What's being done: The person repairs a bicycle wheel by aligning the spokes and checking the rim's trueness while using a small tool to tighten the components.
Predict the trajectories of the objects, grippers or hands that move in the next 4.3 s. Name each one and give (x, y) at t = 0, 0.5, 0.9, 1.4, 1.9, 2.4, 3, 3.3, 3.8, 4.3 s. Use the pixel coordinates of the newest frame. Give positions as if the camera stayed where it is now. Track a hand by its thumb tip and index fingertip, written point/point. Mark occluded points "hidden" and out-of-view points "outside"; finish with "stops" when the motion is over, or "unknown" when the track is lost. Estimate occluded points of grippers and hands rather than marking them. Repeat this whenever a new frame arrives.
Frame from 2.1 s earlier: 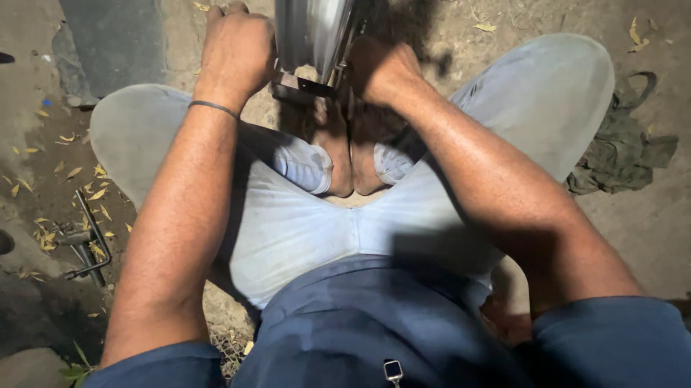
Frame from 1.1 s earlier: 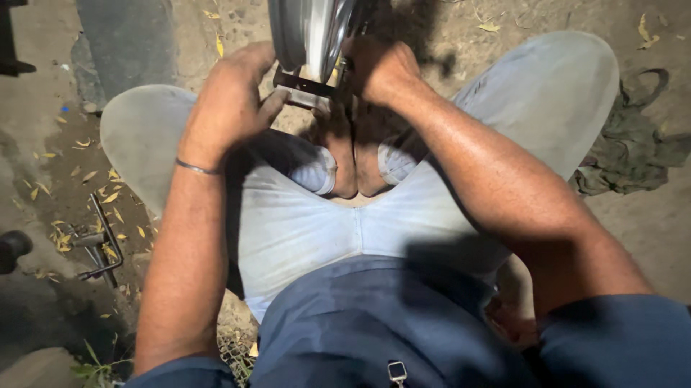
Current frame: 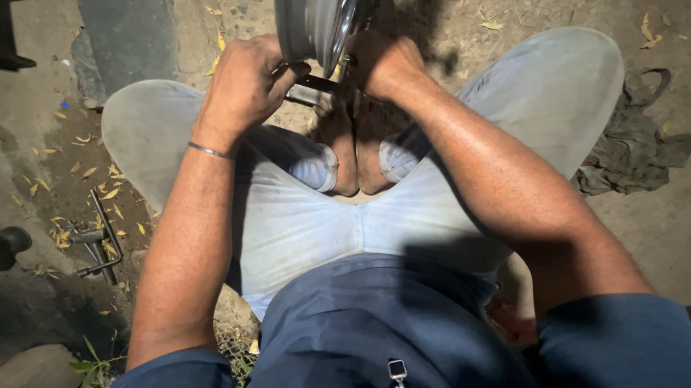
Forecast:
silver spoked wheel: (317, 30) (317, 32) (321, 29) (314, 31) (314, 35) (314, 34) (313, 38) (317, 37) (315, 42) (314, 46)
left hand: (300, 70)/(297, 58) (296, 71)/(293, 58) (284, 30)/(261, 5) (303, 50)/(287, 26) (304, 56)/(293, 30) (307, 56)/(292, 33) (298, 61)/(277, 35) (295, 68)/(277, 37) (296, 65)/(280, 40) (294, 82)/(292, 67)
right hand: (358, 68)/(356, 59) (356, 72)/(353, 61) (353, 73)/(347, 56) (354, 69)/(351, 60) (355, 70)/(353, 66) (351, 71)/(350, 64) (357, 78)/(356, 64) (344, 77)/(345, 58) (351, 79)/(352, 65) (351, 79)/(351, 69)

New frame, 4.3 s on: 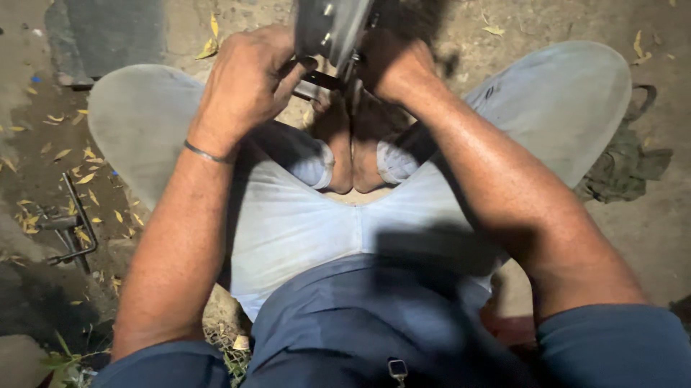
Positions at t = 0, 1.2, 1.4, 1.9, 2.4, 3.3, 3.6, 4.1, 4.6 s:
silver spoked wheel: (333, 30) outside outside outside outside outside outside outside outside
small metal spoke wrench: hidden hidden hidden hidden hidden hidden hidden outside (399, 61)
left hand: (308, 68)/(308, 52) (311, 20)/outside outside (260, 8)/outside outside outside outside outside outside
right hand: (362, 67)/(361, 56) (365, 37)/(379, 27) (359, 8)/(364, 3) outside (325, 70)/(328, 78) (352, 5)/(352, 32) outside outside (418, 70)/(414, 81)

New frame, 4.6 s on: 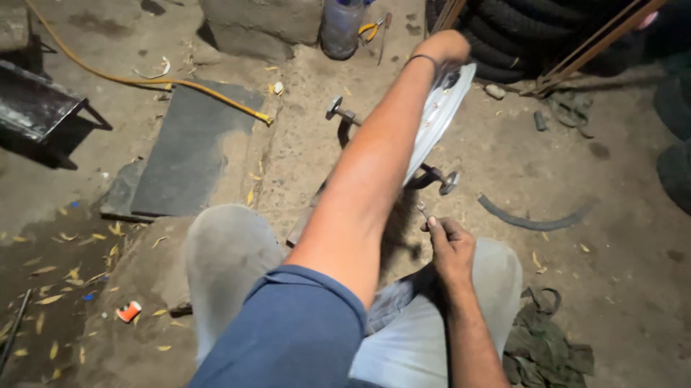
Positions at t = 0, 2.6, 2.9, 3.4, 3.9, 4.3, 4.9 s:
silver spoked wheel: (437, 121) (428, 190) (404, 195) (425, 171) (436, 176) (437, 179) (407, 170)
left hand: (464, 56)/(463, 53) (372, 156)/(371, 151) (379, 156)/(383, 143) (355, 174)/(352, 164) (329, 198)/(332, 187) (329, 201)/(332, 187) (377, 148)/(381, 156)
right hand: (434, 217)/(429, 224) (435, 204)/(440, 194) (405, 197)/(407, 187) (446, 189)/(443, 184) (458, 192)/(453, 190) (456, 192)/(452, 191) (451, 193)/(447, 186)

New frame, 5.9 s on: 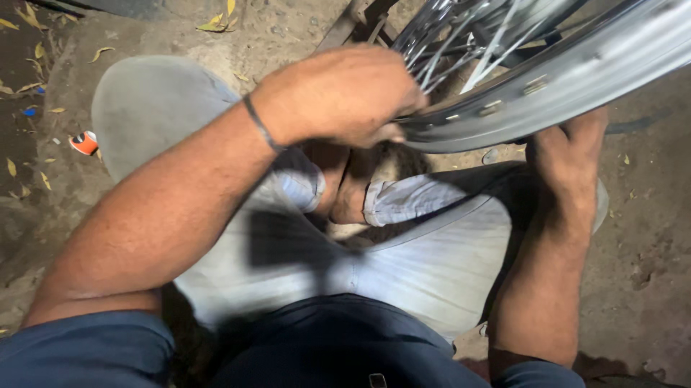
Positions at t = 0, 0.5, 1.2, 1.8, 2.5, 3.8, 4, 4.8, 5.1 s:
silver spoked wheel: (534, 70) (555, 82) (547, 78) (544, 80) (512, 95) outside outside outside outside
small metal spoke wrench: hidden hidden hidden hidden hidden (529, 60) (520, 67) (490, 90) (480, 98)
left hand: (407, 139)/(418, 114) (475, 115)/(538, 41) (488, 126)/(502, 70) (453, 137)/(447, 102) (498, 101)/(506, 64) (502, 45)/(506, 20) (519, 34)/outside (528, 33)/outside (514, 52)/(486, 5)

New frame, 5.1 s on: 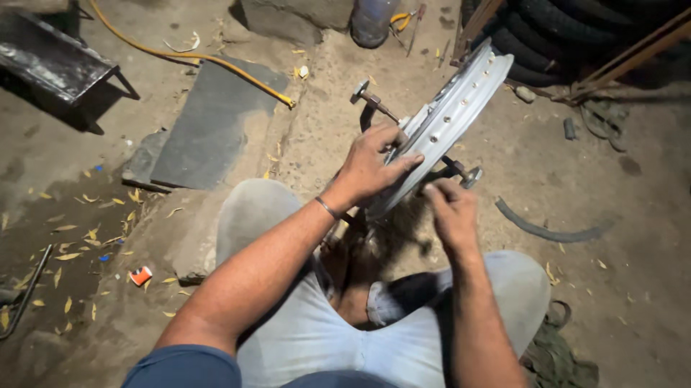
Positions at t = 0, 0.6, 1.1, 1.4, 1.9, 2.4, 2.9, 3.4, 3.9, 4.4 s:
silver spoked wheel: (445, 119) (440, 124) (433, 126) (432, 127) (435, 112) (440, 121) stops
small metal spoke wrench: (422, 191) hidden hidden hidden hidden (449, 172) (447, 173) (445, 174) (423, 187) (445, 162)
left hand: (419, 157)/(403, 145) (416, 165)/(412, 152) (409, 172)/(416, 149) (409, 171)/(412, 141) (417, 156)/(419, 139) (421, 161)/(420, 153) (415, 167)/(417, 147) (425, 154)/(419, 152) (419, 151)/(414, 127) (419, 155)/(415, 151)
right hand: (435, 181)/(431, 187) (435, 184)/(435, 188) (455, 126)/(443, 133) (457, 120)/(445, 123) (447, 170)/(438, 181) (461, 166)/(452, 185) (453, 135)/(438, 142) (465, 155)/(448, 175) (432, 184)/(431, 188) (445, 156)/(446, 152)

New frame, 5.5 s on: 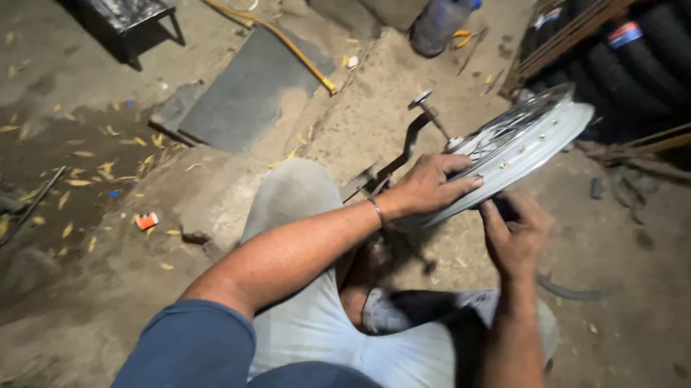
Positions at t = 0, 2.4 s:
silver spoked wheel: (507, 151) (474, 196)
left hand: (476, 180)/(472, 169) (455, 176)/(448, 170)
right hand: (478, 198)/(482, 192) (493, 227)/(486, 242)

